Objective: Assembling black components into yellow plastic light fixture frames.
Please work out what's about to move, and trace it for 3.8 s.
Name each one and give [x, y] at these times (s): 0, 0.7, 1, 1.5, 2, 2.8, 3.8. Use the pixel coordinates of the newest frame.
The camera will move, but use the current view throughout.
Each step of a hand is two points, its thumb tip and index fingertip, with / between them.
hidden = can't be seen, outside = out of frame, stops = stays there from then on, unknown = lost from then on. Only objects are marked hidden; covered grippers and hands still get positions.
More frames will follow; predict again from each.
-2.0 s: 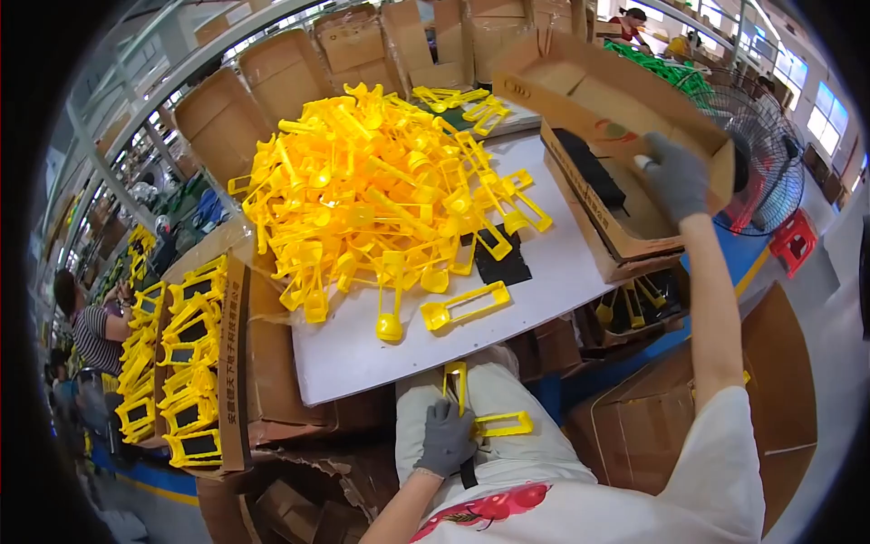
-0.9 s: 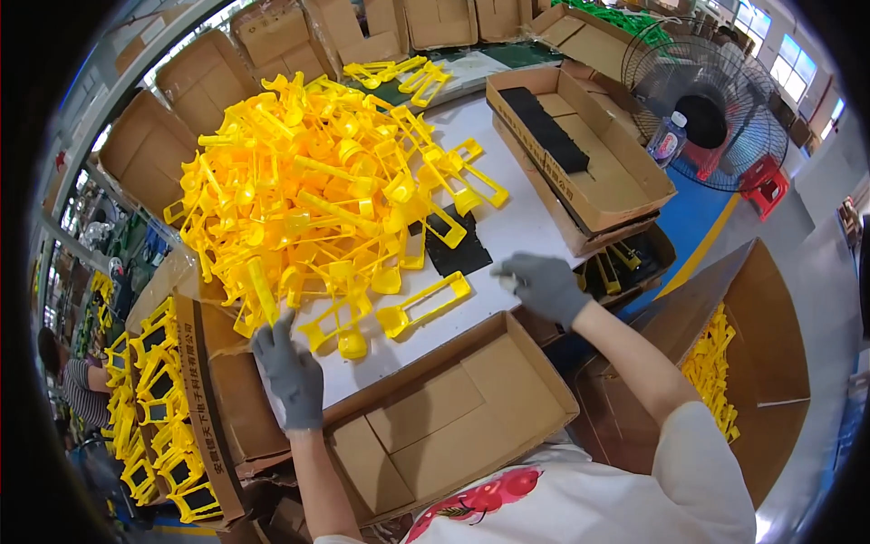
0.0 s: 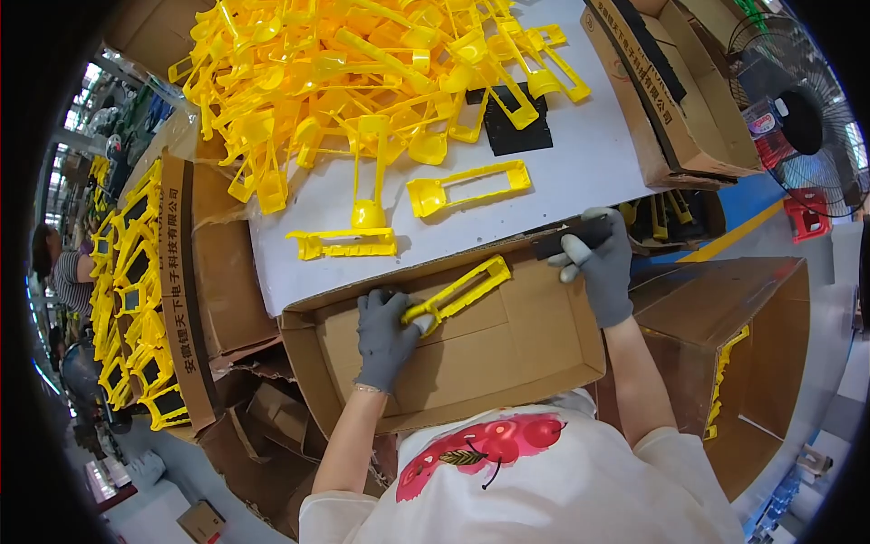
yellow plastic frame: [457, 294] [473, 290] [482, 293] [504, 304] [496, 304] [546, 279] [546, 279]
yellow plastic frame: [469, 189] [469, 189] [469, 189] [469, 189] [469, 189] [470, 187] [492, 295]
black rectangular panel: [571, 238] [492, 298] [495, 303] [494, 320] [489, 316] [546, 302] [546, 302]
left hand: [419, 321]/[410, 298] [436, 314]/[447, 311] [445, 324]/[458, 311] [458, 329]/[463, 316] [443, 319]/[449, 308] [419, 202]/[415, 177] [455, 310]/[465, 295]
right hand: [571, 234]/[578, 216] [514, 300]/[517, 292] [518, 301]/[523, 292] [528, 298]/[545, 267] [563, 241]/[561, 213] [542, 154]/[546, 136] [527, 295]/[537, 286]

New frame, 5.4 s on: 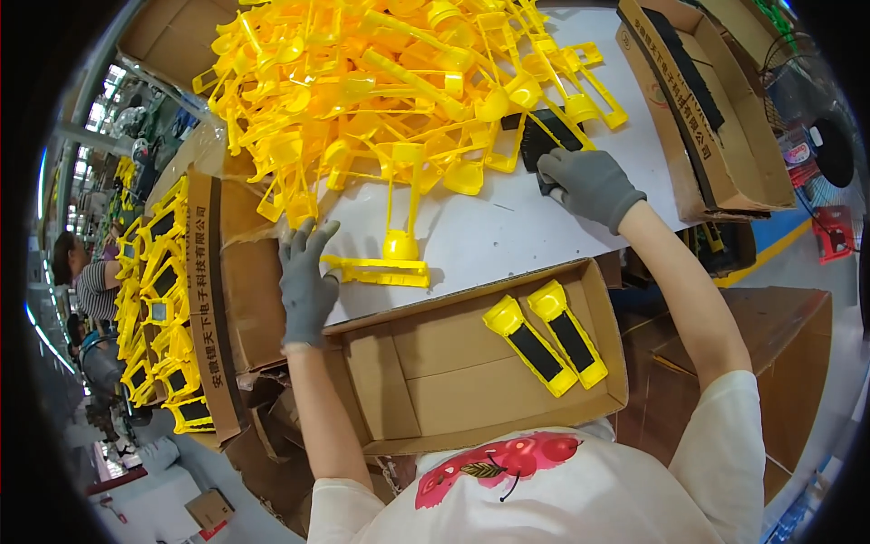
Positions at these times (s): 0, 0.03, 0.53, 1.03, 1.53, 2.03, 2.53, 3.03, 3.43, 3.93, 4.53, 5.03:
yellow plastic frame: [377, 271] [377, 271] [450, 311] [501, 342] [508, 361] [452, 371] [490, 357] stops
yellow plastic frame: [402, 203] [402, 203] [402, 203] [402, 203] [402, 203] [402, 203] [402, 203] [385, 229] [487, 327] [499, 343] [492, 357] [441, 371]
black rectangular panel: [546, 177] [544, 177] [507, 321] [517, 342] [513, 361] [459, 370] [496, 362] stops
black rectangular panel: hidden hidden [564, 182] [564, 182] [564, 182] [564, 182] [554, 184] [560, 247] [521, 337] [515, 346] [496, 360] [446, 375]
left hand: [333, 265]/[339, 230] [333, 269]/[338, 238] [405, 337]/[414, 313] [462, 358]/[474, 336] [474, 367]/[479, 349] [425, 368]/[426, 362] [390, 282]/[403, 249] [354, 259]/[351, 239] [440, 347]/[453, 324] [472, 359]/[482, 338] [462, 368]/[470, 349] [418, 363]/[399, 350]
right hand: [558, 191]/[552, 174] [557, 191]/[551, 175] [541, 315]/[542, 294] [536, 340]/[542, 324] [540, 358]/[552, 320] [557, 246]/[559, 228] [553, 189]/[557, 171] [586, 243]/[591, 232] [541, 339]/[540, 317] [529, 346]/[541, 325] [526, 352]/[539, 333] [577, 164]/[591, 127]

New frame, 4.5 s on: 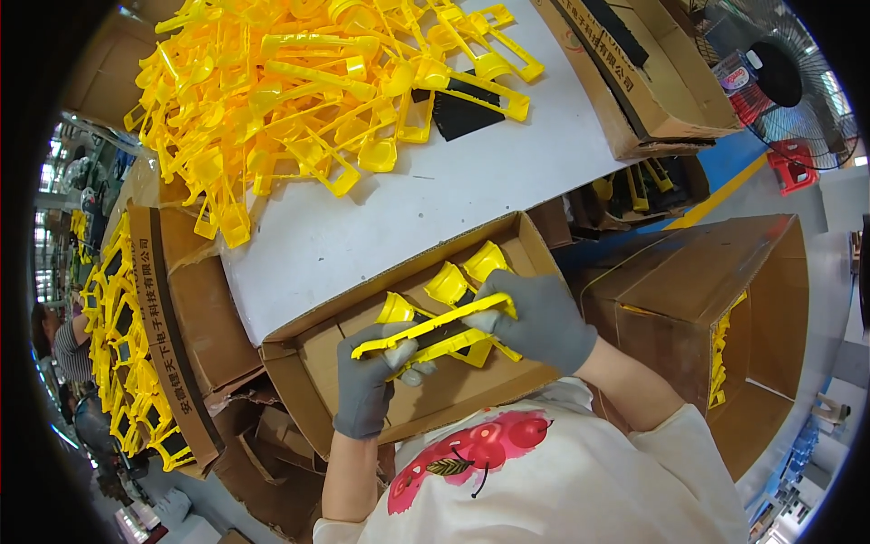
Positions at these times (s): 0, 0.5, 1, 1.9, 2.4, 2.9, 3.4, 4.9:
yellow plastic frame: [435, 330] [398, 357] [410, 353] stops
yellow plastic frame: [476, 92] [471, 92] [412, 266] [399, 303] [407, 312] [428, 324] [438, 333] [441, 315]
black rectangular panel: [442, 333] [403, 359] stops
black rectangular panel: hidden hidden hidden hidden [485, 189] [448, 320] [447, 333] [481, 337]
stack of black panels: [468, 110] [468, 110] [468, 110] [469, 161] [479, 154] stops
left hand: [408, 347]/[415, 327] [373, 352]/[354, 343] [364, 300]/[370, 263] [361, 330]/[365, 307] [375, 341]/[379, 317] [402, 339]/[409, 318] [420, 349]/[424, 326] [442, 343]/[433, 311]
right hand: [471, 320]/[482, 299] [499, 124]/[509, 86] [477, 248]/[448, 212] [469, 146]/[468, 119] [512, 181]/[517, 161] [477, 311]/[478, 292] [480, 316]/[504, 243] [508, 323]/[500, 321]

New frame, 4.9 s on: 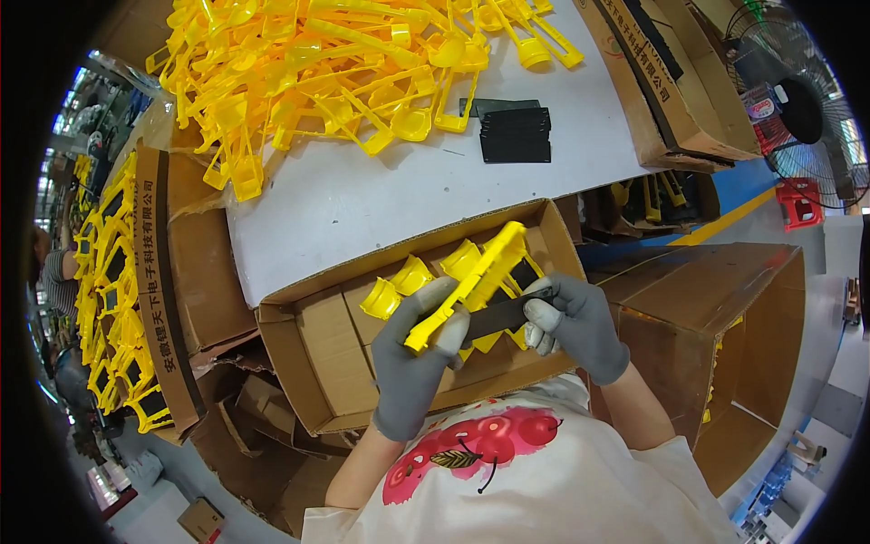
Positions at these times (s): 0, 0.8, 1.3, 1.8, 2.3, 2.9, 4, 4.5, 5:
yellow plastic frame: [469, 286] [480, 307] [467, 329] [381, 351] [437, 304] [423, 315] stops
yellow plastic frame: hidden hidden hidden hidden hidden hidden [318, 196] [330, 199] [315, 215]
black rectangular panel: [500, 317] [495, 309] [473, 333] [386, 350] [438, 315] [427, 324] stops
black rectangular panel: hidden hidden hidden hidden hidden hidden [500, 157] [488, 233] [491, 254]
left hand: [463, 318]/[454, 284] [441, 328]/[451, 306] [436, 345]/[439, 324] [349, 355]/[349, 341] [402, 303]/[377, 281] [442, 74]/[445, 38] [311, 214]/[289, 200] [317, 190]/[294, 175] [294, 220]/[279, 208]
right hand: [529, 306]/[519, 304] [523, 305]/[523, 298] [507, 325]/[518, 275] [496, 328]/[514, 299] [510, 304]/[525, 293] [544, 171]/[548, 154] [504, 168]/[497, 147] [483, 226]/[488, 202] [498, 244]/[500, 226]

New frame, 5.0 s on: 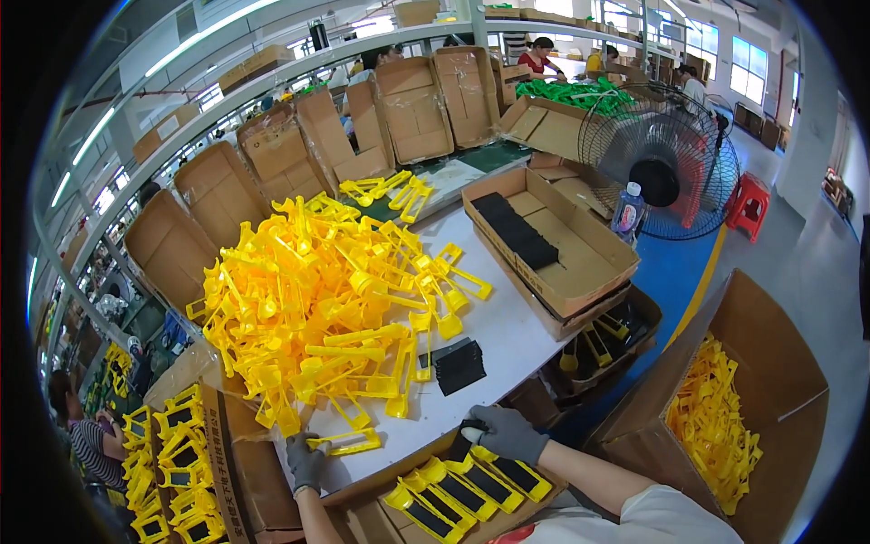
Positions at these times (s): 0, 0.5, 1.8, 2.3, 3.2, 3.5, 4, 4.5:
yellow plastic frame: [343, 443] [388, 457] [429, 500] [421, 502] [392, 507] stops
yellow plastic frame: [402, 374] [402, 374] [402, 374] [402, 374] [402, 374] [399, 373] [391, 421] [422, 445]
black rectangular panel: [464, 442] [456, 452] [438, 511] [430, 515] [398, 521] stops
black rectangular panel: hidden hidden hidden hidden [448, 380] [453, 385] [439, 403] [432, 446]
left hand: [327, 447]/[314, 438] [368, 477]/[368, 463] [416, 516]/[415, 505] [408, 519]/[407, 510] [384, 410]/[368, 409] [396, 399]/[386, 402] [384, 458]/[385, 447] [412, 477]/[411, 461]
right hand: [467, 435]/[467, 423] [474, 441]/[465, 433] [460, 492]/[462, 479] [453, 496]/[460, 482] [464, 386]/[459, 372] [462, 388]/[455, 374] [464, 401]/[466, 395] [452, 444]/[456, 436]

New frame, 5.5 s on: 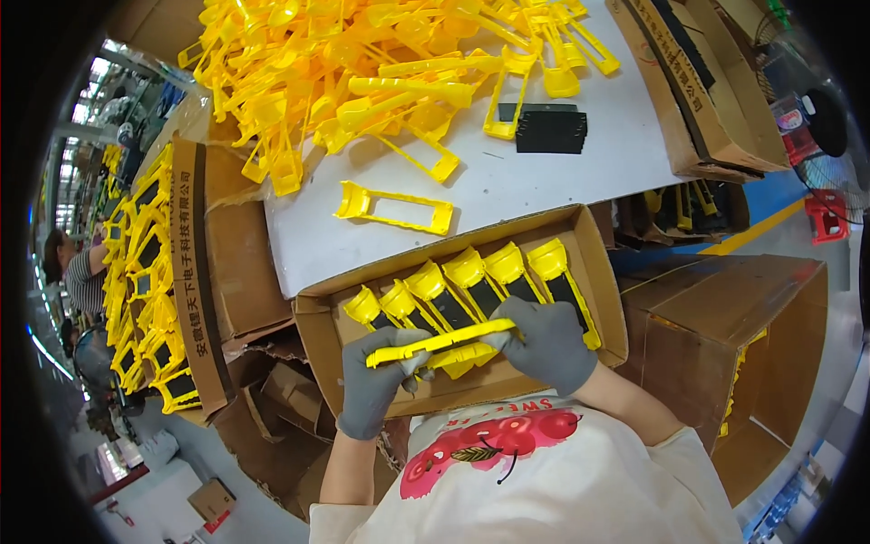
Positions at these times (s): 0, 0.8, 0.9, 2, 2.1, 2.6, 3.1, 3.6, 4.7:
yellow plastic frame: [442, 345] [371, 332] stops
yellow plastic frame: [394, 209] [394, 209] [394, 209] [478, 275] [475, 273] [485, 318] [534, 307] [552, 287] [552, 287]
black rectangular panel: [449, 350] [368, 338] stops
black rectangular panel: hidden [547, 144] [545, 143] [492, 283] [489, 284] [491, 324] [536, 309] [556, 293] [556, 293]
black rectangular panel: hidden hidden hidden [560, 154] [560, 154] [560, 154] [560, 154] [551, 159] [588, 163]
left hand: [423, 354]/[425, 338] [341, 209]/[317, 194] [348, 208]/[324, 192] [438, 302]/[443, 279] [439, 304]/[443, 280] [458, 327]/[461, 310] [512, 293]/[511, 282] [405, 160]/[412, 140] [372, 193]/[356, 180]
right hand: [484, 339]/[499, 323] [558, 147]/[561, 126] [557, 149]/[559, 127] [503, 283]/[519, 268] [502, 286]/[520, 270] [525, 321]/[535, 287] [604, 265]/[615, 227] [570, 165]/[574, 144] [581, 174]/[595, 169]

